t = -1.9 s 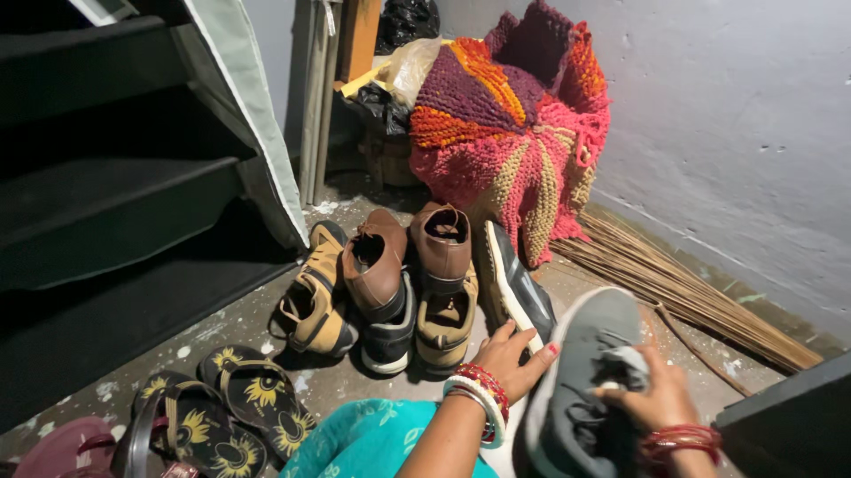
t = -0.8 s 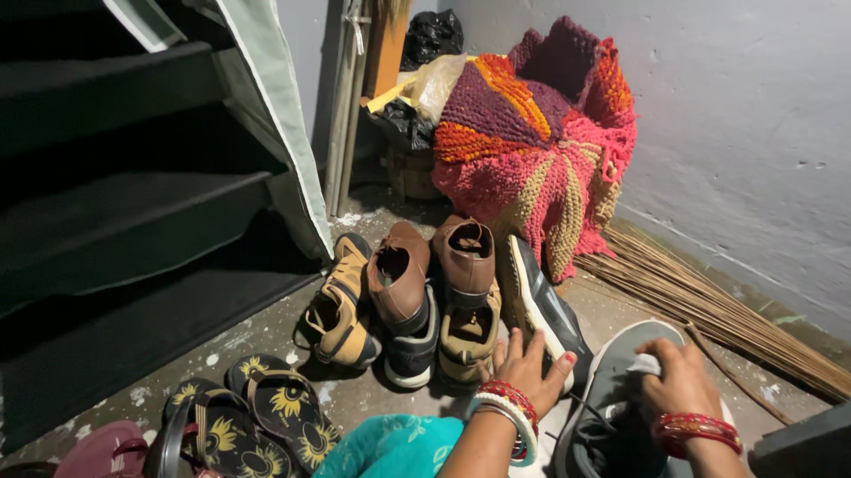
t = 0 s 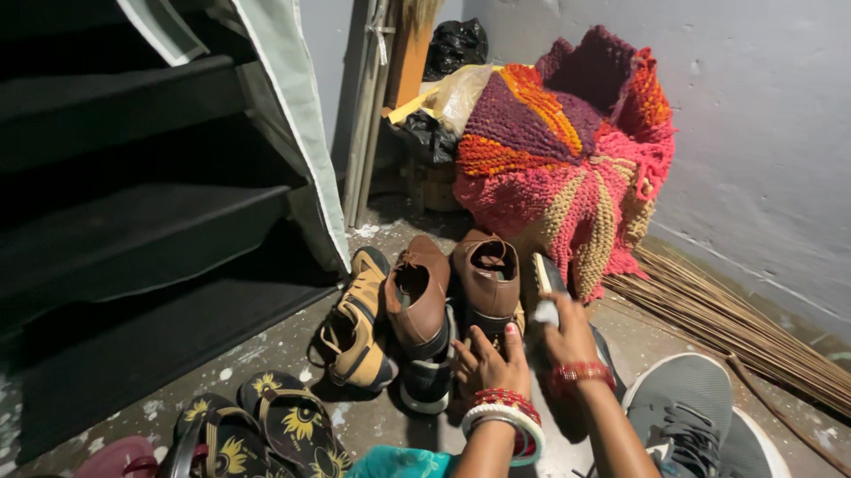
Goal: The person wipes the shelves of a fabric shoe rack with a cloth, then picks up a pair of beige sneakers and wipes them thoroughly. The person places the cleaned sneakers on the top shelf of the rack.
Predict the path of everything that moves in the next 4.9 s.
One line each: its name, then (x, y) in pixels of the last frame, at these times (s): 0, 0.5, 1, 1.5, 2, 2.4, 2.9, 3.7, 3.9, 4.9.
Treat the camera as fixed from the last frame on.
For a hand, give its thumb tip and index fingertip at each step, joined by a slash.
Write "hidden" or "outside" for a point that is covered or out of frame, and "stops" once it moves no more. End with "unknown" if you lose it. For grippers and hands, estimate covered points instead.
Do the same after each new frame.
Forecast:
beige lace-up sneaker: (481, 356) (485, 352) (495, 358) (502, 344) (499, 349) (525, 337) (582, 333) (294, 367) (252, 399) (245, 450)
small light gray cloth: (545, 313) (522, 318) (499, 323) (552, 333) hidden hidden hidden hidden hidden (223, 404)
brown leather shoe: (487, 275) (487, 272) (470, 276) (509, 337) stops
left hand: (511, 326)/(468, 326) (508, 327)/(465, 326) (514, 327)/(465, 316) (516, 328)/(480, 322) (531, 328)/(494, 322) (535, 327)/(491, 309) (609, 372)/(532, 295) (347, 434)/(305, 384) (306, 473)/(269, 432) (243, 400)/(227, 369)
right hand: (546, 324)/(541, 293) (484, 318)/(518, 284) (504, 309)/(501, 292) (538, 329)/(548, 324) (510, 347)/(522, 340) (540, 315)/(544, 298) (597, 285)/(585, 260) (341, 325)/(331, 286) (311, 375)/(303, 335) (263, 346)/(254, 343)

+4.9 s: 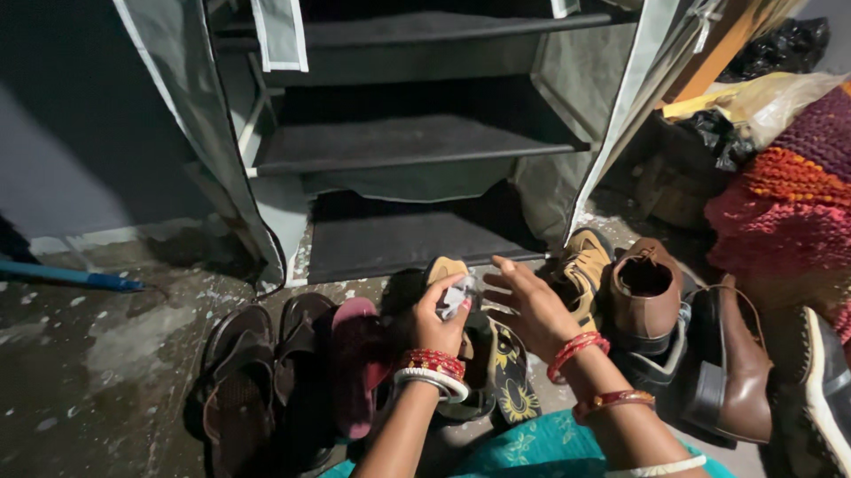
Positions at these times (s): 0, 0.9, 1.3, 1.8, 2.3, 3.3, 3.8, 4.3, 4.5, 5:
beige lace-up sneaker: (459, 343) (456, 343) (458, 331) (468, 330) (490, 345) (483, 343) (483, 344) (477, 335) (477, 338) (479, 350)
small light gray cloth: (452, 300) (537, 267) (455, 288) (503, 255) (506, 277) (533, 273) (496, 258) (503, 288) (545, 268) (480, 263)
left hand: (466, 303)/(463, 274) (464, 350)/(420, 293) (442, 342)/(431, 317) (450, 357)/(443, 309) (473, 356)/(477, 307) (450, 360)/(460, 307) (447, 362)/(458, 308) (442, 352)/(451, 301) (456, 347)/(457, 296) (475, 277)/(473, 260)
right hand: (506, 265)/(486, 262) (532, 283)/(539, 264) (489, 311)/(472, 284) (510, 277)/(510, 265) (519, 285)/(518, 270) (537, 285)/(537, 268) (510, 282)/(510, 266) (513, 312)/(506, 299) (527, 303)/(518, 299) (495, 261)/(479, 247)

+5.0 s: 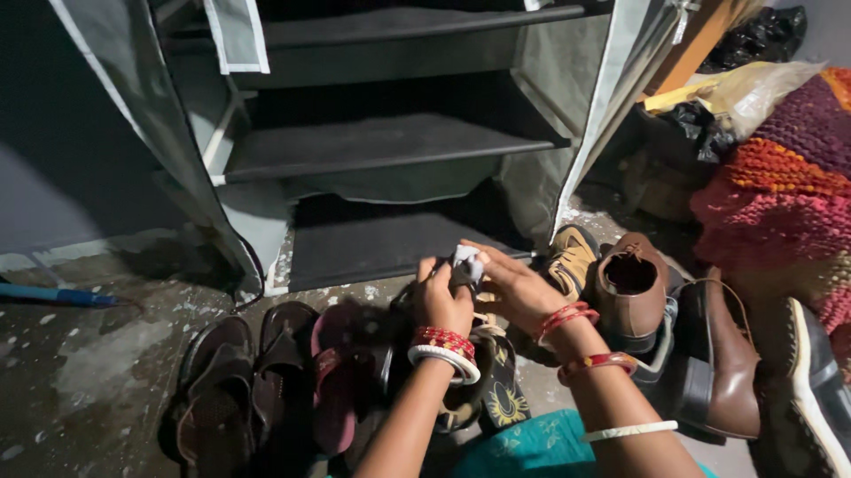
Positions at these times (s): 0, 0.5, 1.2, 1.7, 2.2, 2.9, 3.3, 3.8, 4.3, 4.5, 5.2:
beige lace-up sneaker: (468, 356) (463, 333) (477, 312) (438, 318) (433, 305) (440, 269) (423, 264) (443, 259) (437, 264) (451, 261) (446, 286)
small light gray cloth: (467, 266) (504, 254) (558, 237) (432, 282) (485, 235) (456, 246) (434, 326) (465, 249) (491, 311) (465, 262) (455, 257)
left hand: (462, 280)/(460, 262) (489, 436)/(471, 385) (464, 299)/(474, 284) (408, 240)/(410, 258) (401, 236)/(401, 260) (422, 228)/(424, 237) (391, 220)/(391, 222) (428, 219)/(424, 224) (418, 222)/(416, 221) (428, 224)/(423, 225) (405, 228)/(413, 246)
right hand: (482, 264)/(466, 249) (496, 304)/(506, 295) (559, 246)/(560, 221) (481, 298)/(433, 265) (491, 262)/(483, 235) (455, 283)/(440, 268) (466, 333)/(448, 320) (481, 280)/(474, 254) (494, 307)/(492, 285) (483, 277)/(483, 264) (483, 289)/(460, 261)

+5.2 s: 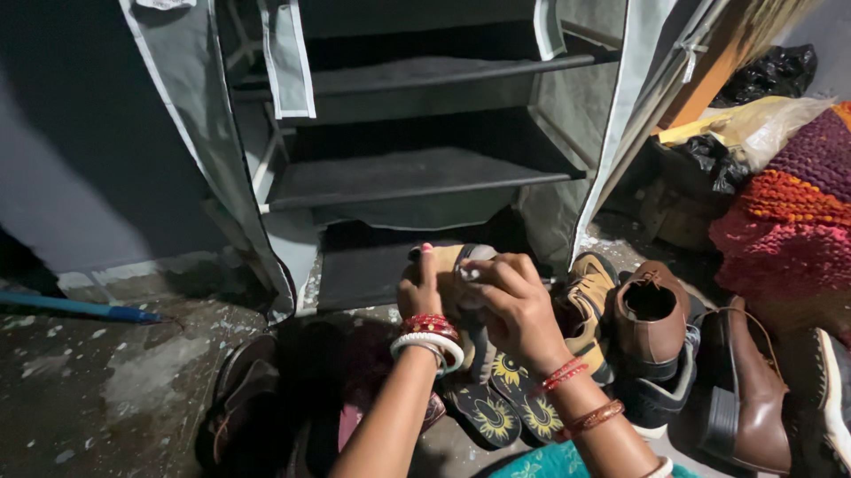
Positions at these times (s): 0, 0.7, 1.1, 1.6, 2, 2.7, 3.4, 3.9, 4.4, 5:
beige lace-up sneaker: (463, 303) (485, 316) (483, 320) (489, 322) (457, 323) (431, 329) (452, 319) (445, 320) (443, 316) (458, 324)
small light gray cloth: (469, 274) (491, 255) (463, 272) (487, 270) (474, 272) (491, 301) (486, 283) (496, 280) (494, 286) (477, 269)
left hand: (424, 248)/(431, 265) (446, 257)/(460, 276) (468, 270)/(458, 247) (469, 259)/(471, 266) (434, 255)/(434, 278) (411, 262)/(410, 277) (432, 251)/(428, 276) (427, 251)/(424, 277) (422, 250)/(419, 274) (437, 250)/(434, 272)
right hand: (496, 303)/(474, 277) (511, 299)/(489, 272) (513, 304)/(481, 274) (535, 292)/(499, 268) (495, 295)/(470, 271) (501, 315)/(494, 307) (505, 307)/(499, 294) (507, 307)/(504, 291) (508, 312)/(501, 295) (502, 290)/(488, 273)

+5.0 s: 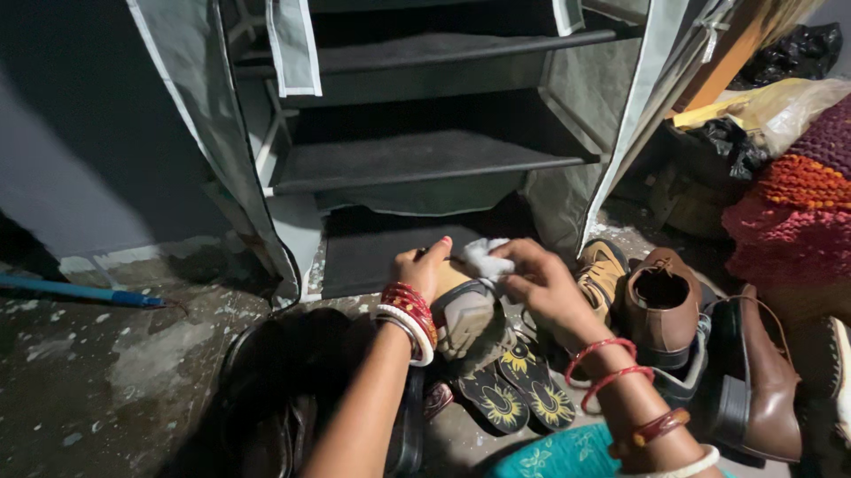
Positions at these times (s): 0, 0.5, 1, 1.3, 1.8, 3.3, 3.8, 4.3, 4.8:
beige lace-up sneaker: (465, 316) (472, 313) (468, 309) (462, 318) (467, 314) (490, 270) (454, 276) (441, 293) (445, 304)
small light gray cloth: (487, 260) (496, 262) (501, 273) (521, 328) (515, 323) (505, 247) (505, 330) (494, 306) (514, 285)
left hand: (445, 240)/(441, 263) (454, 236)/(455, 260) (447, 238)/(445, 259) (433, 244)/(431, 265) (441, 238)/(437, 262) (483, 272)/(478, 249) (460, 268)/(435, 250) (462, 302)/(428, 279) (459, 332)/(440, 301)
right hand: (512, 282)/(498, 264) (514, 285)/(497, 272) (514, 294)/(503, 282) (525, 332)/(525, 319) (520, 326)/(521, 314) (517, 278)/(505, 253) (506, 345)/(510, 337) (505, 321)/(503, 295) (521, 298)/(521, 284)

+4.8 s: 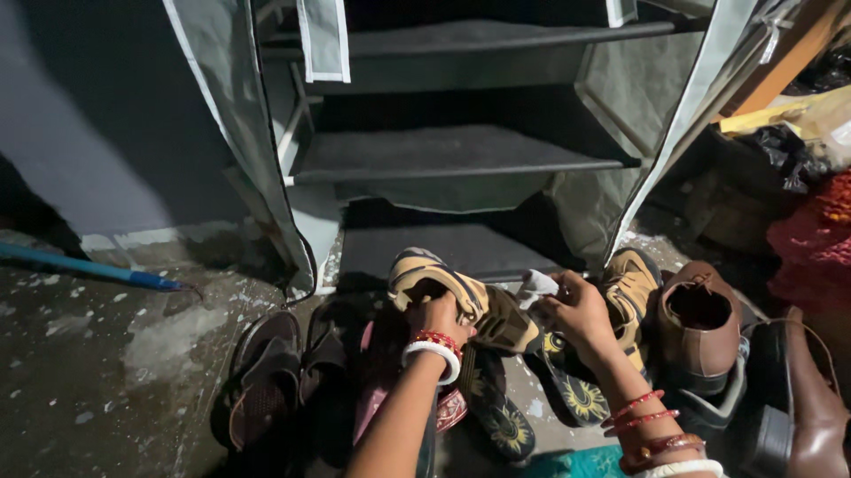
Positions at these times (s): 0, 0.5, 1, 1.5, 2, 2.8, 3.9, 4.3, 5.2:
beige lace-up sneaker: (463, 303) (464, 309) (451, 327) (466, 352) (458, 312) (434, 270) (485, 281) (465, 287) (469, 282)
small light gray cloth: (536, 287) (563, 260) (532, 300) (477, 316) (566, 264) (474, 301) (542, 252) (593, 233) (588, 221)
left hand: (475, 332)/(457, 300) (451, 296)/(420, 288) (466, 320)/(436, 303) (489, 366)/(470, 343) (452, 305)/(440, 298) (421, 269)/(428, 272) (482, 283)/(490, 279) (496, 312)/(502, 307) (495, 309)/(496, 300)
right hand: (542, 301)/(542, 286) (564, 272)/(569, 247) (548, 308)/(542, 294) (499, 330)/(483, 313) (579, 285)/(575, 266) (473, 311)/(478, 307) (547, 290)/(539, 249) (576, 266)/(575, 230) (596, 270)/(586, 232)

